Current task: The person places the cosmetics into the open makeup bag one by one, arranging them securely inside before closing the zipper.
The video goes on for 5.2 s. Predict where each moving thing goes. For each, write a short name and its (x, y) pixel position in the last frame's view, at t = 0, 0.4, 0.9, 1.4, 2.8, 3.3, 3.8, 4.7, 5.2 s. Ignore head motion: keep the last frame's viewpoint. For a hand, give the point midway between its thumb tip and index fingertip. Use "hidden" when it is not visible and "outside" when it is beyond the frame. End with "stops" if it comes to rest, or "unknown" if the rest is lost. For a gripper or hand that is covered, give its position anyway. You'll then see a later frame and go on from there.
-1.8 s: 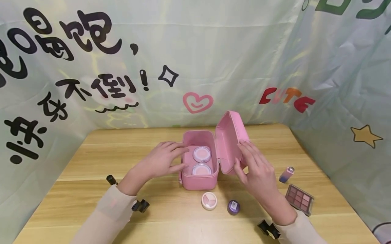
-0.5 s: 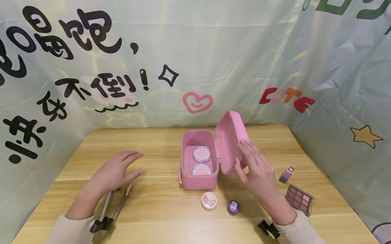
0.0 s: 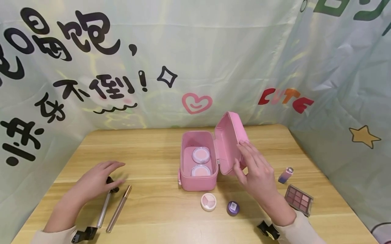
small black lipstick tube: (112, 184) (112, 184) (112, 184) (113, 184) (135, 165) (156, 157) (173, 146) (189, 138) (192, 140)
left hand: (126, 174) (121, 177) (116, 182) (116, 182) (141, 161) (159, 159) (176, 148) (195, 136) (197, 138)

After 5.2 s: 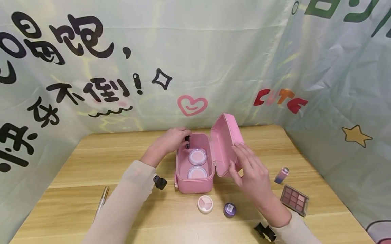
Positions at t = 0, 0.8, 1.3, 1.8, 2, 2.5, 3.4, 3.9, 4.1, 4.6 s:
left hand: (193, 140) (193, 142) (190, 140) (187, 142) (183, 144) (170, 151) (144, 173) (133, 189) (130, 196) (123, 205)

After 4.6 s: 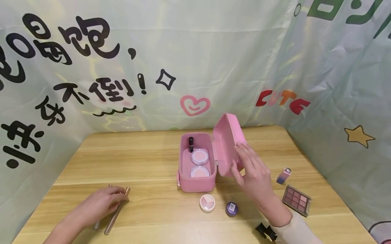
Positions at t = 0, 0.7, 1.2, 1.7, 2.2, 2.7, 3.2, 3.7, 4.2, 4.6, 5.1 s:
brown and gold makeup pencil: (117, 211) (131, 209) (143, 208) (154, 192) (164, 175) (177, 163) (193, 158) (195, 161) (196, 164) (195, 166) (189, 170)
left hand: (127, 203) (137, 204) (144, 206) (153, 187) (164, 171) (177, 157) (190, 155) (196, 155) (197, 159) stops

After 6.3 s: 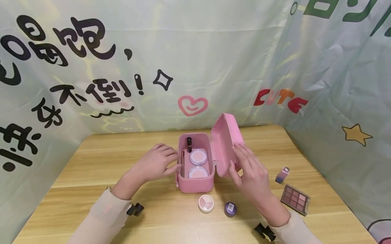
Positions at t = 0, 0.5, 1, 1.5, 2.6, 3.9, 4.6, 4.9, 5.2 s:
silver makeup pencil: (105, 197) (105, 197) (105, 197) (105, 197) (105, 197) (102, 209) (102, 208) (113, 209) (118, 210)
left hand: (183, 163) (166, 167) (150, 176) (140, 179) (132, 183) (110, 206) (109, 205) (116, 208) (121, 211)
right hand: (236, 155) (236, 155) (237, 152) (238, 151) (237, 149) stops

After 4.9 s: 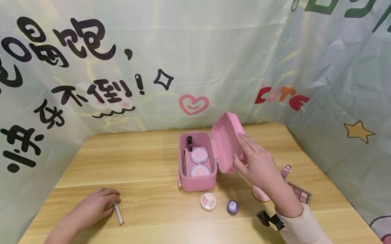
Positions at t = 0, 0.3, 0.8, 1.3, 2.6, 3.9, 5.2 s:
silver makeup pencil: (117, 209) (121, 209) (130, 198) (141, 185) (178, 160) (191, 161) (186, 163)
left hand: (119, 207) (124, 210) (131, 199) (142, 184) (179, 156) (192, 157) (188, 160)

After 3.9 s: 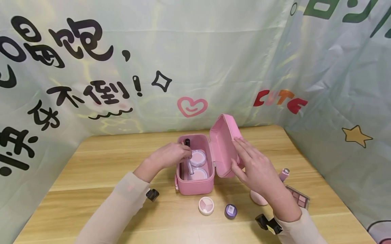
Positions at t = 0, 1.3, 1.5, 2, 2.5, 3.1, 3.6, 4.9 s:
left hand: (190, 160) (186, 163) stops
right hand: (237, 152) (236, 151) (236, 151) (236, 151) (239, 149) (242, 149) (238, 152) (204, 203)

